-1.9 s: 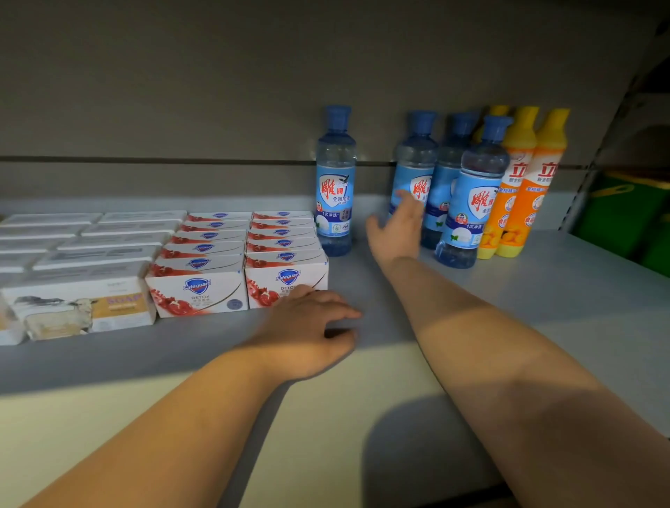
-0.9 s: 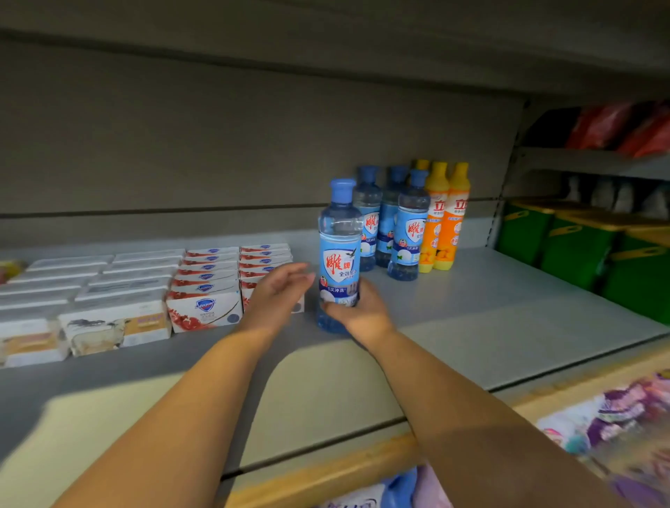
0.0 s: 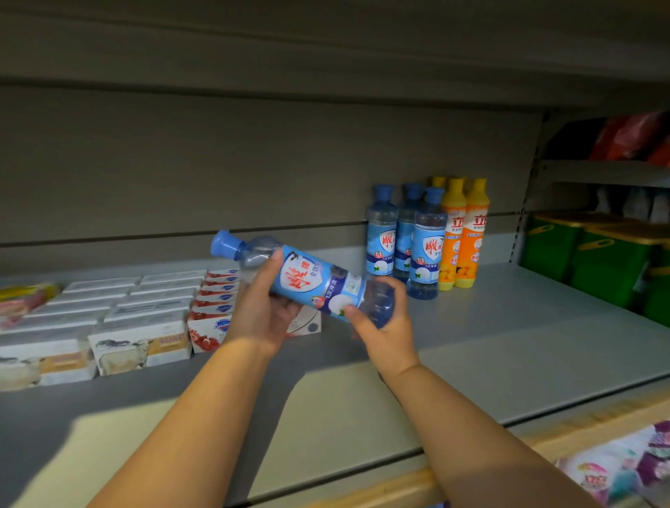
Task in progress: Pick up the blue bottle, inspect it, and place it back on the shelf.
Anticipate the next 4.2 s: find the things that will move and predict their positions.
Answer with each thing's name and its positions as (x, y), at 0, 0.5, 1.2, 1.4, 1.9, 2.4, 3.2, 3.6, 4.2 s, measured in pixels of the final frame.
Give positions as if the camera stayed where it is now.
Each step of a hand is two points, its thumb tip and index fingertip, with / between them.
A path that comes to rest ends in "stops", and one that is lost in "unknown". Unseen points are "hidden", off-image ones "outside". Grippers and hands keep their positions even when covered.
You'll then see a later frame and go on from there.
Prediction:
blue dish soap bottle: (309, 280) (313, 276) (323, 274) (306, 285) (318, 278) (305, 287) (357, 300) (329, 284) (288, 283)
left hand: (284, 253)/(292, 251) (265, 246)/(287, 246) (289, 260)/(280, 254) (265, 245)/(263, 254) (306, 272)/(278, 227) (256, 252)/(278, 267) (383, 341)/(341, 241) (359, 302)/(327, 256) (237, 245)/(294, 255)
right hand: (341, 308)/(368, 282) (350, 301)/(376, 271) (363, 291)/(379, 274) (337, 314)/(381, 260) (372, 285)/(362, 297) (325, 317)/(371, 261) unknown

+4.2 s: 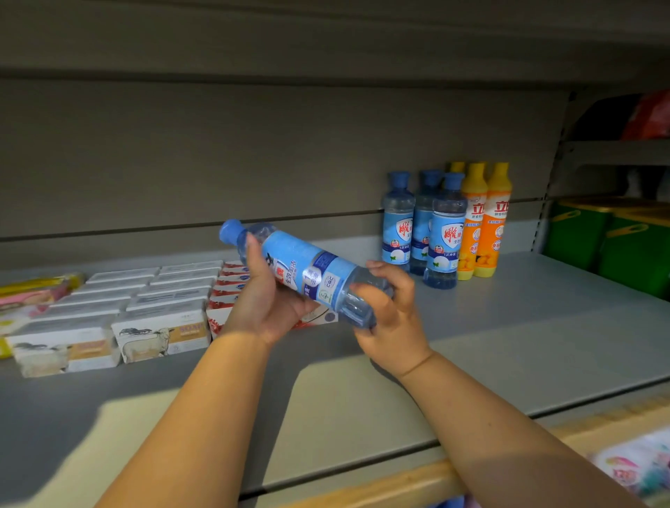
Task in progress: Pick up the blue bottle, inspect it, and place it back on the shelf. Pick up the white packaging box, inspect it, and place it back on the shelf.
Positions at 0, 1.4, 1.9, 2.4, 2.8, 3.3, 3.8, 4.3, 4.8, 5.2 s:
blue dish soap bottle: (306, 270) (381, 272) (407, 255) (414, 235) stops
white pomegranate soap box: (311, 313) (311, 313) (311, 313) (311, 313) (311, 313) (311, 298) (317, 307) (347, 283) (382, 315) (377, 291)
left hand: (254, 233)/(311, 243) (349, 325)/(350, 333) (349, 337)/(353, 337) (350, 336)/(357, 333) (351, 338)/(357, 330) (320, 303)/(313, 274) (317, 308)/(312, 283) (326, 268)/(333, 275) (368, 304)/(366, 291) (335, 267)/(336, 265)
right hand: (350, 305)/(355, 279) (362, 322)/(375, 286) (387, 281)/(413, 269) (405, 258)/(432, 249) (403, 269)/(433, 250) (387, 300)/(414, 278) (391, 316)/(400, 314) (394, 297)/(392, 296) (374, 310)/(372, 296) (376, 317)/(386, 292)

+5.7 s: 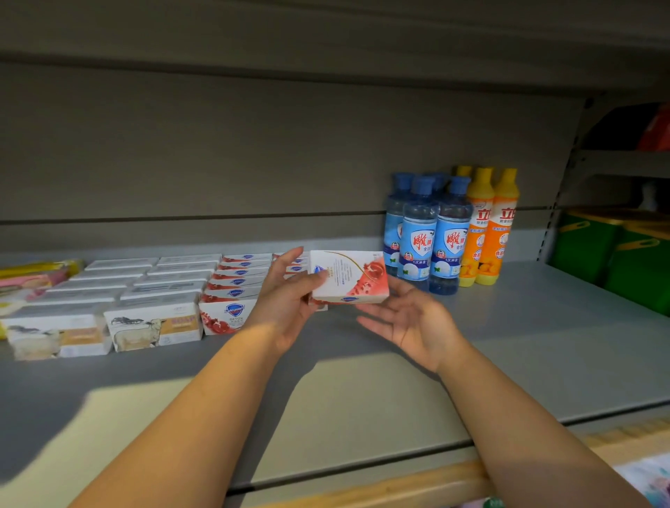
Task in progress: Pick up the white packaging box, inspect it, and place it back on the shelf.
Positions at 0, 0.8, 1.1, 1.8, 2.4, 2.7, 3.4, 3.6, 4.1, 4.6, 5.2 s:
white pomegranate soap box: (349, 277) (339, 274) (368, 289) (342, 280) (352, 291) (350, 286) (362, 305) (365, 323) (363, 310) (354, 271) (357, 264)
left hand: (324, 276)/(311, 247) (312, 268)/(310, 252) (354, 310)/(362, 263) (320, 270)/(335, 280) (325, 271)/(334, 289) (368, 292)/(353, 269) (351, 311)/(342, 296) (353, 328)/(347, 318) (312, 347)/(317, 330) stops
right hand: (380, 299)/(372, 272) (347, 326)/(374, 259) (370, 311)/(383, 278) (345, 307)/(371, 258) (344, 314)/(374, 258) (338, 332)/(345, 292) (377, 316)/(380, 283) (384, 318)/(378, 300) (355, 318)/(356, 283) (355, 281)/(350, 251) (346, 271)/(355, 247)

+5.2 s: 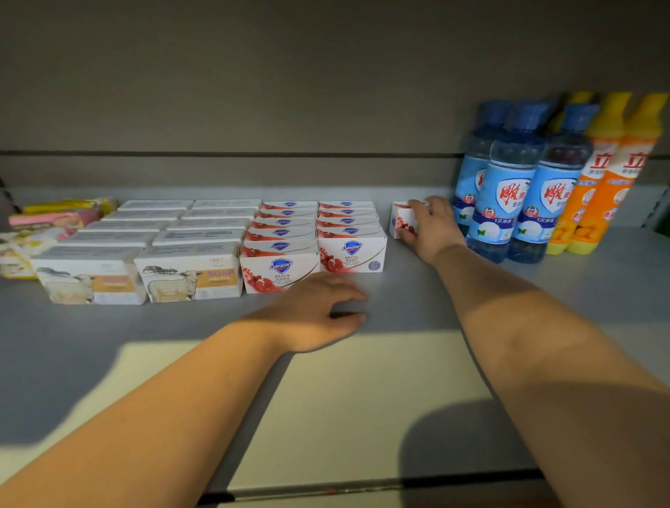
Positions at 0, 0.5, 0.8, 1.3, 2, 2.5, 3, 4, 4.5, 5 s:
white pomegranate soap box: (352, 250) (352, 250) (368, 263) (432, 275) (427, 261) (415, 255) (470, 273) (490, 256) (445, 236) (449, 262)
left hand: (363, 312)/(367, 290) (363, 312)/(368, 289) (355, 307)/(362, 294) (380, 237)/(380, 260) (380, 230)/(387, 247) (369, 242)/(382, 202) (421, 268)/(418, 210) (471, 297)/(457, 214) (422, 278)/(394, 238) (426, 314)/(422, 258)
right hand: (402, 228)/(414, 200) (363, 251)/(366, 227) (380, 270)/(394, 239) (426, 267)/(437, 254) (421, 273)/(452, 223) (411, 275)/(414, 242) (454, 247)/(427, 271) (435, 259)/(409, 262) (441, 254)/(453, 208) (419, 271)/(465, 198)

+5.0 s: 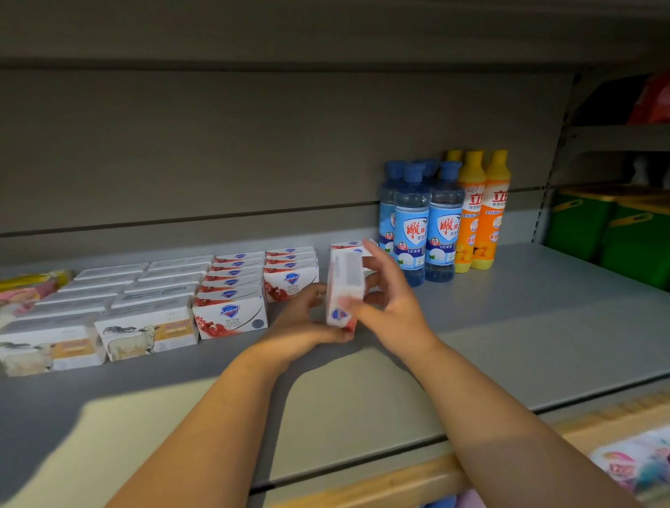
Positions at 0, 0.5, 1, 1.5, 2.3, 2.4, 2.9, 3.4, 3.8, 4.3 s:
white pomegranate soap box: (345, 290) (346, 296) (351, 314) (365, 306) (355, 264) stops
white pomegranate soap box: (291, 279) (291, 279) (291, 279) (291, 279) (291, 279) (291, 279) (291, 279) (281, 285) (287, 282) (318, 297)
left hand: (352, 334)/(346, 289) (307, 266)/(329, 311) (345, 333)/(341, 310) (324, 341)/(327, 330) (307, 333)/(316, 317) (308, 333)/(316, 319) (308, 333)/(316, 319) (310, 330)/(318, 317) (309, 332)/(314, 328) (311, 320)/(299, 298)
right hand: (336, 300)/(359, 242) (356, 275)/(356, 284) (348, 295)/(351, 285) (343, 305)/(356, 279) (340, 266)/(347, 242) (339, 265)/(348, 243) (339, 262)/(351, 232) (308, 301)/(304, 256) (312, 295)/(309, 269) (338, 295)/(339, 287)

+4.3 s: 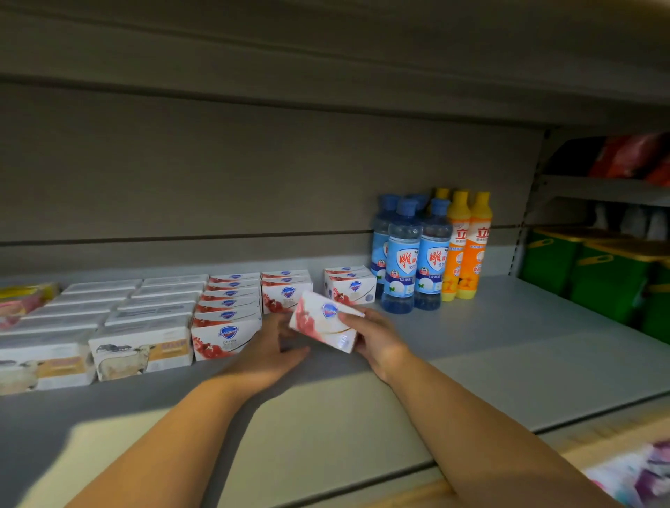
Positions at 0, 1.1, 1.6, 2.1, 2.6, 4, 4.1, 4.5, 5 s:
white pomegranate soap box: (327, 322) (319, 316) (316, 324) (309, 322) (319, 317) (318, 333) (325, 335) (334, 310) (322, 326)
left hand: (307, 343)/(296, 321) (295, 295)/(301, 306) (323, 359)/(311, 286) (285, 289)/(307, 301) (312, 331)/(298, 292) (337, 345)/(327, 302) (340, 349)/(334, 294) (323, 339)/(322, 301) (301, 313)/(304, 337)
right hand: (334, 319)/(335, 311) (330, 301)/(332, 292) (326, 311)/(326, 301) (309, 330)/(315, 303) (333, 294)/(321, 327) (311, 361)/(314, 315) (319, 341)/(319, 313) (341, 307)/(345, 278) (334, 317)/(332, 309)

